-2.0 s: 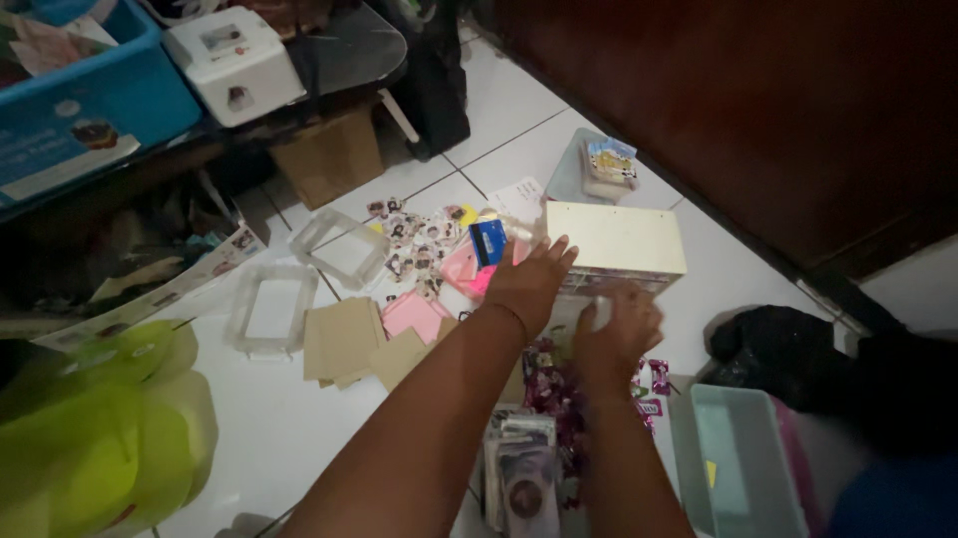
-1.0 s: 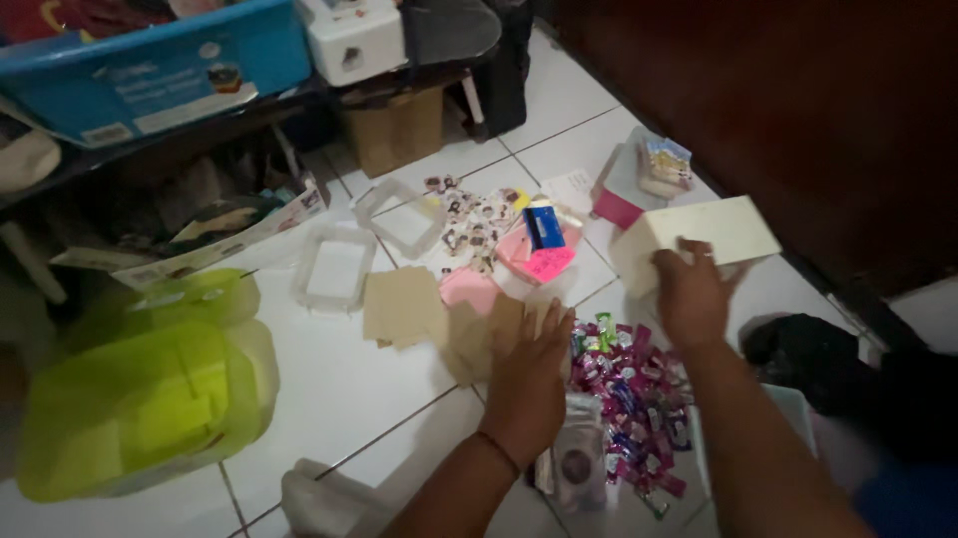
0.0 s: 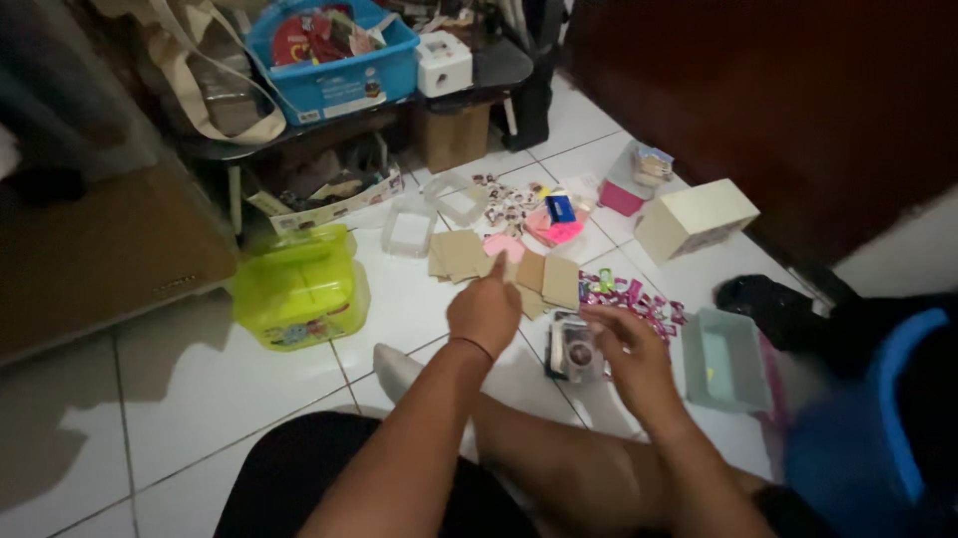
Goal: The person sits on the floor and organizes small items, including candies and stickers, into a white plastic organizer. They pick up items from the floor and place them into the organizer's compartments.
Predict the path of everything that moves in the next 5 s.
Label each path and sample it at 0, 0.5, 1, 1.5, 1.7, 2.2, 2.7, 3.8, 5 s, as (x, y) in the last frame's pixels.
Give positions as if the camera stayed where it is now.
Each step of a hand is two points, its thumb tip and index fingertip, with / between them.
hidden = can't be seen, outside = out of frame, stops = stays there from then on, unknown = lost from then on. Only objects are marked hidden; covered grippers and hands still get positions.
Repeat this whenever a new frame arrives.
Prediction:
small clear plastic container: (455, 197) (455, 197) (455, 197) (455, 197) (445, 191) (460, 190) (444, 274) (428, 297) (440, 285)
left hand: (511, 289)/(504, 255) (498, 321)/(486, 252) (472, 310)/(461, 259) (442, 283)/(422, 248) (434, 295)/(404, 261) (432, 319)/(406, 281) (444, 335)/(394, 295) (438, 349)/(396, 294) (448, 343)/(403, 293)
right hand: (594, 328)/(586, 312) (550, 343)/(539, 329) (524, 347)/(521, 333) (478, 233)/(484, 209) (460, 211)/(462, 185) (471, 220)/(468, 213) (464, 302)/(463, 295) (438, 341)/(427, 319) (529, 234)/(537, 221)

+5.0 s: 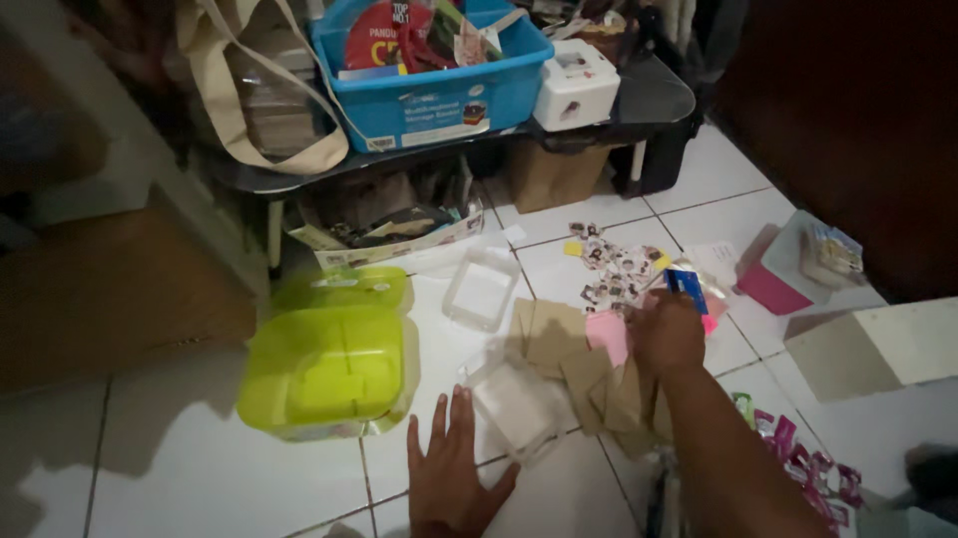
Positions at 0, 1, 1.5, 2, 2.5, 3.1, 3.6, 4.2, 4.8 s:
small pinch of photo stickers: (635, 309) (500, 397) stops
handful of photo stickers: (630, 267) (630, 267) (630, 267) (630, 267) (618, 270) (655, 303) (585, 403) (524, 391) (511, 383)
left hand: (513, 472)/(464, 389) (515, 466)/(465, 389) (517, 465)/(486, 397) (523, 478)/(473, 408) (519, 474)/(471, 406) (515, 469)/(467, 395) (510, 438)/(503, 411) (520, 392)/(514, 368) (507, 383)/(495, 356)
right hand: (633, 317)/(647, 301) (500, 407)/(500, 390) (559, 331)/(566, 317) (648, 275)/(654, 248) (616, 269)/(617, 257) (654, 296)/(665, 284) (603, 402)/(605, 378) (533, 396)/(532, 376) (537, 395)/(543, 375)

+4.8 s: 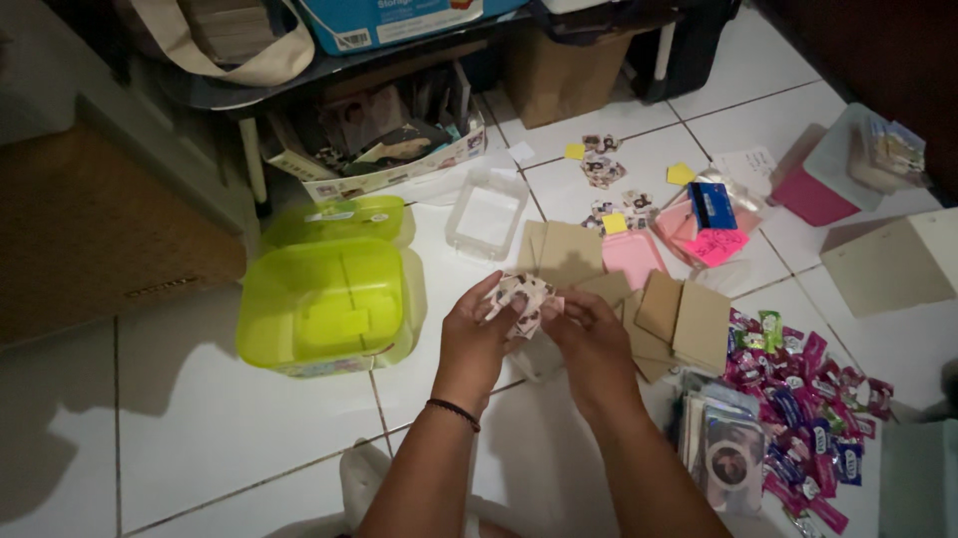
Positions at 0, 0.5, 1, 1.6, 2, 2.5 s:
handful of photo stickers: (522, 302) (513, 297) (540, 306) (538, 306) (561, 309) (524, 321)
left hand: (518, 302)/(503, 275) (515, 292)/(512, 280) (520, 294)/(539, 275) (498, 283)/(515, 256) (473, 290)/(473, 269) (484, 323)/(456, 290)
right hand: (551, 314)/(557, 293) (585, 302)/(581, 293) (556, 308)/(577, 284) (544, 311)/(542, 286) (552, 310)/(560, 279) (568, 316)/(566, 286)

